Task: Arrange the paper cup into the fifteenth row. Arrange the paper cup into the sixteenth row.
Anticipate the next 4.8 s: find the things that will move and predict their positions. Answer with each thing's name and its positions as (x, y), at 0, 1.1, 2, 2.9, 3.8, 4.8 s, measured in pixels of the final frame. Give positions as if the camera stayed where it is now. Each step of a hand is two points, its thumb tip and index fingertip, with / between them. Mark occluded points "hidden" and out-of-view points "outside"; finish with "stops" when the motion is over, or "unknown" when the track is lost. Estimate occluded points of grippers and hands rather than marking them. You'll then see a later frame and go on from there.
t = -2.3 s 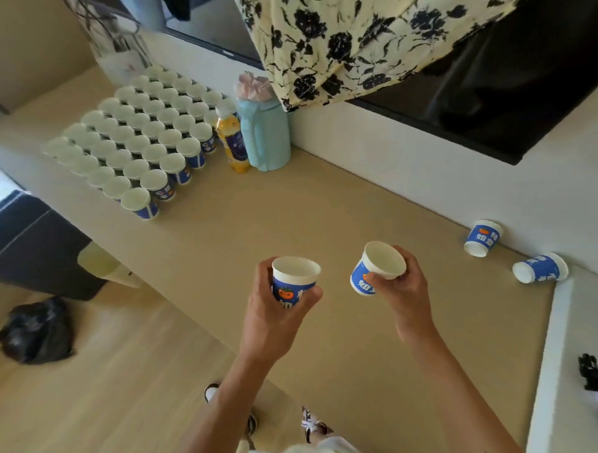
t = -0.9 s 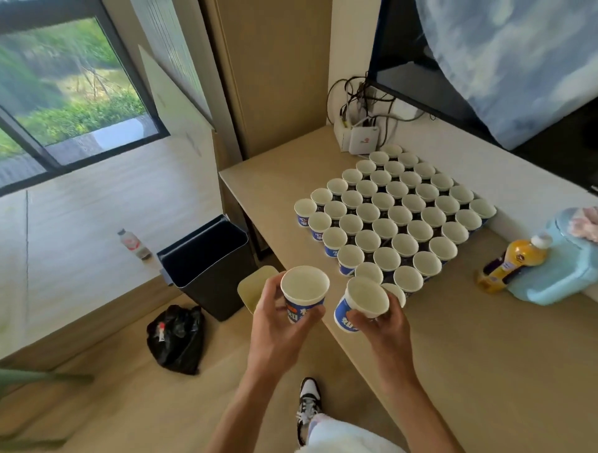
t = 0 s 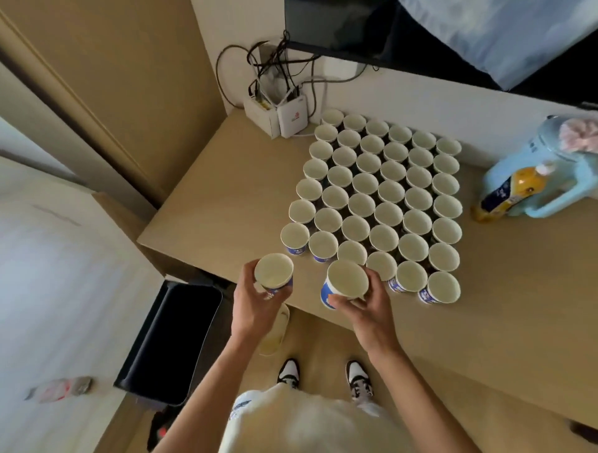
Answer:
blue and white paper cup: (275, 275) (286, 266) (288, 265) (284, 262) (284, 262) hidden
blue and white paper cup: (344, 284) (329, 293) (331, 301) (317, 277) stops
left hand: (293, 286)/(268, 264) (295, 280)/(278, 256) (295, 284)/(276, 253) (267, 288)/(254, 271) (299, 283)/(290, 269) outside
right hand: (330, 301)/(346, 272) (313, 303)/(338, 285) (316, 310)/(339, 293) (306, 291)/(326, 273) (335, 303)/(356, 294) outside

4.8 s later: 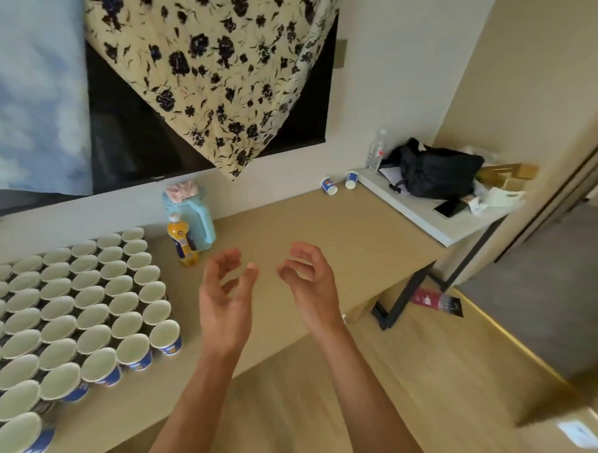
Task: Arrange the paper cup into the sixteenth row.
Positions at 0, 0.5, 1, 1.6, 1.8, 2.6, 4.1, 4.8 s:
blue and white paper cup: (329, 186) (329, 186) (329, 186) (329, 186) (329, 186) (326, 186) (349, 184) (341, 190)
left hand: (252, 264)/(243, 252) (329, 218)/(321, 212) (349, 175)/(340, 177) (354, 165)/(346, 170) (353, 166)/(345, 171) (346, 180)/(338, 186) (360, 184)/(343, 184) (353, 188)/(336, 189)
right hand: (278, 268)/(289, 246) (366, 231)/(372, 220) (374, 195)/(377, 189) (354, 178)/(357, 177) (344, 178)/(348, 179) (321, 187)/(328, 188) (346, 177)/(357, 181) (340, 182)/(339, 184)

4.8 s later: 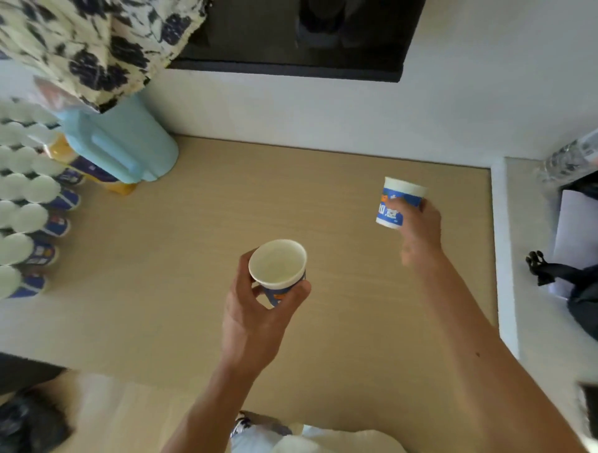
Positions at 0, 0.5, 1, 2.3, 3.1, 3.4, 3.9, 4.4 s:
blue and white paper cup: (278, 271) outside outside outside outside outside outside outside
blue and white paper cup: (399, 203) (102, 358) outside outside outside outside outside outside
left hand: (310, 288)/(283, 255) outside outside outside outside outside outside outside
right hand: (386, 201)/(393, 196) (93, 389)/(144, 302) outside outside outside outside outside outside

